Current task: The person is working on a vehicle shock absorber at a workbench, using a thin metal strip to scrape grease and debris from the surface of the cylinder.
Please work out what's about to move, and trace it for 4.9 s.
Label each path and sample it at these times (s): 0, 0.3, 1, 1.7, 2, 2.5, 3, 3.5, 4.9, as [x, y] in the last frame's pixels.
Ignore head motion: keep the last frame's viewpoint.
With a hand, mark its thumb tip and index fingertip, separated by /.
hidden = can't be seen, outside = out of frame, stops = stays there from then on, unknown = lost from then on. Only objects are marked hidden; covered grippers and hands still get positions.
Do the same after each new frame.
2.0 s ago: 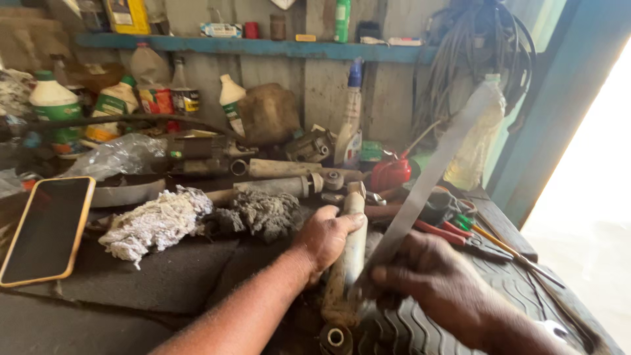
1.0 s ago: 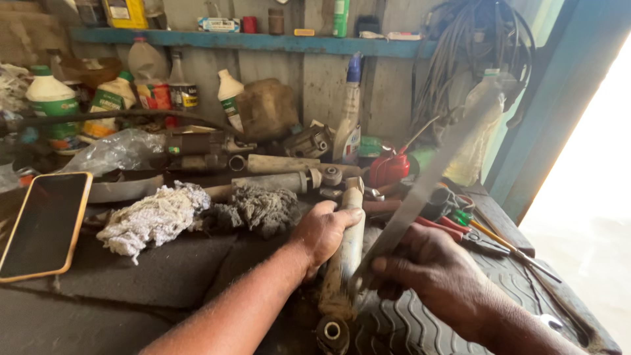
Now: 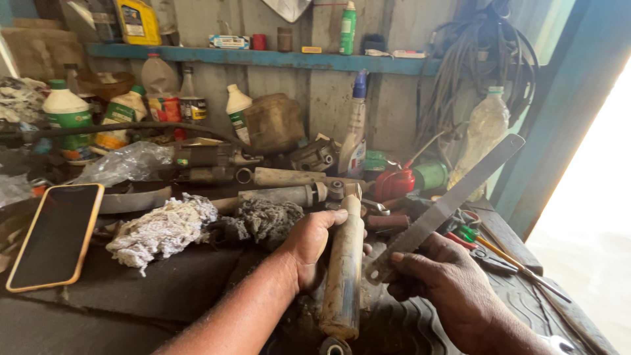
dirty cream shock absorber: [345, 271] [352, 271] [356, 274] stops
thin metal hacksaw blade: [446, 207] [454, 204] [431, 195] [421, 201] [421, 202] [429, 195] [421, 195] [419, 206] [407, 207]
left hand: [344, 210]/[363, 227] [358, 214]/[361, 226] [368, 220]/[368, 230] [365, 218]/[367, 228] [365, 222]/[365, 234] [373, 225]/[367, 233] stops
right hand: [397, 251]/[385, 233] [401, 243]/[393, 250] [383, 269]/[376, 260] [387, 273]/[375, 247] [384, 281]/[374, 270] [386, 267]/[378, 250] [385, 280]/[380, 274] [380, 265]/[376, 268] [380, 277]/[371, 273]

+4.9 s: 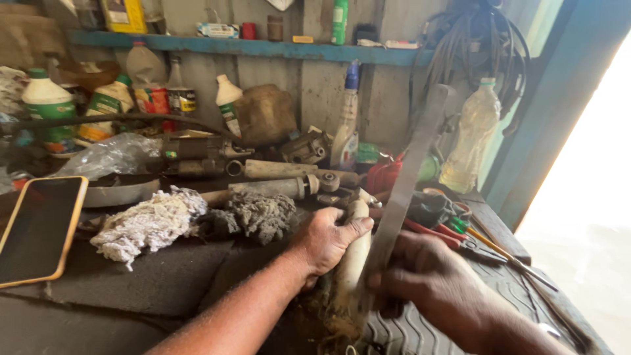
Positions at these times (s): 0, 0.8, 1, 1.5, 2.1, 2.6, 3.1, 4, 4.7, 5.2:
thin metal hacksaw blade: [401, 197] [413, 190] [407, 192] [418, 187] [387, 206] [403, 194] [423, 189] [395, 204] [403, 201] [398, 191]
left hand: [369, 218]/[358, 222] [356, 218]/[357, 231] [356, 214]/[359, 228] [356, 216]/[357, 231] [363, 216]/[362, 225] [355, 212]/[360, 225] [354, 210]/[356, 219] [365, 214]/[365, 218] [362, 218]/[364, 226] [363, 223]/[365, 222]
right hand: [374, 267]/[365, 264] [373, 269]/[361, 254] [367, 263]/[358, 256] [369, 262]/[361, 253] [368, 290]/[355, 280] [371, 283]/[364, 282] [375, 268]/[364, 258] [380, 269]/[371, 266] [378, 261]/[367, 255] [367, 264]/[356, 259]

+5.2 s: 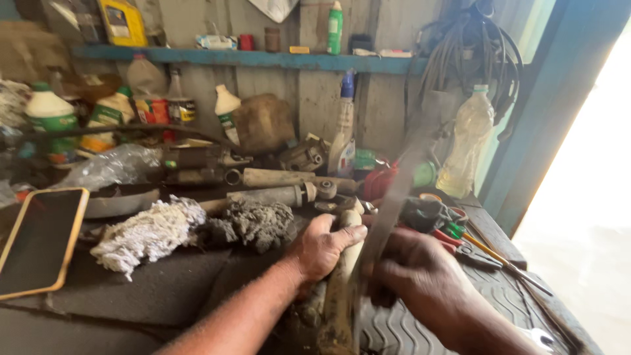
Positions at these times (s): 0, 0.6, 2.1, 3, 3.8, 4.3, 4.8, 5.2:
thin metal hacksaw blade: [396, 197] [422, 191] [423, 189] [390, 193] [397, 196] [399, 194] [391, 195] [381, 202]
left hand: [363, 229]/[365, 228] [363, 228]/[362, 233] [355, 225]/[356, 239] [358, 225]/[362, 233] [366, 230]/[367, 234] [365, 230]/[367, 233] [364, 229]/[368, 227] [363, 227]/[366, 232]
right hand: [367, 270]/[356, 265] [375, 260]/[365, 254] [379, 257]/[372, 257] [368, 262]/[362, 264] [369, 288]/[360, 279] [369, 281]/[362, 276] [363, 284]/[353, 276] [361, 296]/[351, 280]

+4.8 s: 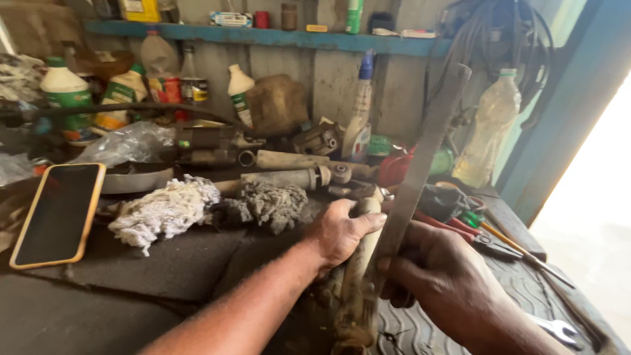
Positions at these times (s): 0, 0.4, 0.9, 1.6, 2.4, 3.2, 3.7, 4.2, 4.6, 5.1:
thin metal hacksaw blade: [413, 182] [402, 190] [410, 192] [416, 185] [413, 198] [438, 183] [421, 187] [411, 193] [426, 180] [403, 193]
left hand: [380, 218]/[384, 216] [379, 215]/[382, 221] [375, 213]/[374, 222] [372, 214]/[373, 224] [369, 212]/[372, 225] [373, 212]/[374, 223] [376, 213]/[383, 216] [389, 223]/[384, 212] [390, 225]/[389, 216] [383, 227]/[377, 209]
right hand: [380, 272]/[370, 264] [379, 284]/[368, 267] [379, 281]/[367, 271] [385, 278]/[373, 268] [386, 257]/[383, 260] [396, 236]/[390, 247] [389, 240]/[384, 247] [390, 252]/[387, 255] [388, 255]/[384, 251] [388, 271]/[377, 268]

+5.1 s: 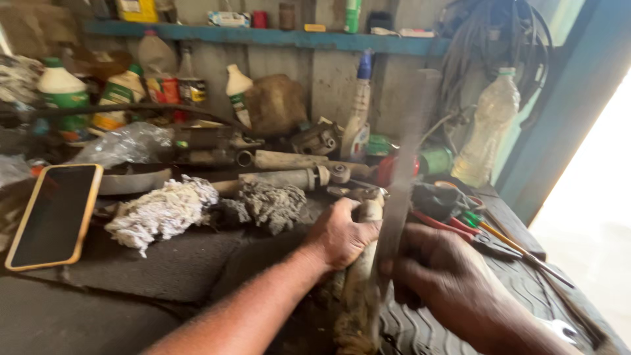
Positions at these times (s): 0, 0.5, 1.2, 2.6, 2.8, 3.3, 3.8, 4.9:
thin metal hacksaw blade: [399, 193] [388, 189] [482, 242] [463, 185] [456, 195] [417, 204] [427, 196] [413, 198]
left hand: [380, 228]/[373, 209] [390, 230]/[375, 211] [367, 209]/[368, 211] [370, 215]/[369, 214] [372, 215]/[371, 216] [378, 221]/[368, 218] [381, 220]/[373, 221] [374, 217]/[369, 217]
right hand: [384, 271]/[374, 269] [380, 274]/[367, 254] [406, 265]/[410, 259] [398, 249]/[392, 244] [401, 247]/[400, 251] [389, 257]/[385, 270] [383, 254]/[382, 265] [379, 272]/[373, 279]

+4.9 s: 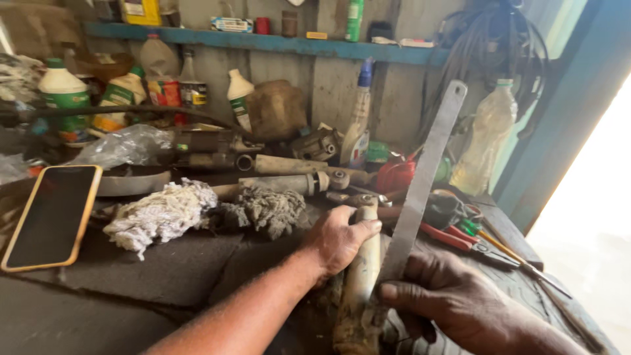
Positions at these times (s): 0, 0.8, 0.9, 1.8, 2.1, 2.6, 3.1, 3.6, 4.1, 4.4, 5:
thin metal hacksaw blade: [415, 202] [409, 200] [407, 206] [422, 191] [438, 189] [436, 185] [419, 188] [396, 193] [449, 192] [439, 198] [427, 186]
left hand: [375, 221]/[370, 220] [378, 221]/[367, 220] [379, 220]/[372, 222] [389, 231]/[371, 226] [390, 233]/[373, 228] [388, 232]/[370, 223] [384, 230]/[372, 228] [372, 215]/[373, 219] [361, 210]/[363, 214] [372, 217]/[372, 217] [373, 221]/[375, 224]
right hand: [380, 276]/[375, 282] [381, 287]/[377, 295] [383, 283]/[381, 290] [385, 258]/[382, 268] [395, 262]/[388, 263] [396, 262]/[379, 253] [384, 254]/[383, 266] [378, 269]/[372, 273] [417, 243]/[431, 266] [400, 244]/[400, 262] [389, 258]/[384, 272]

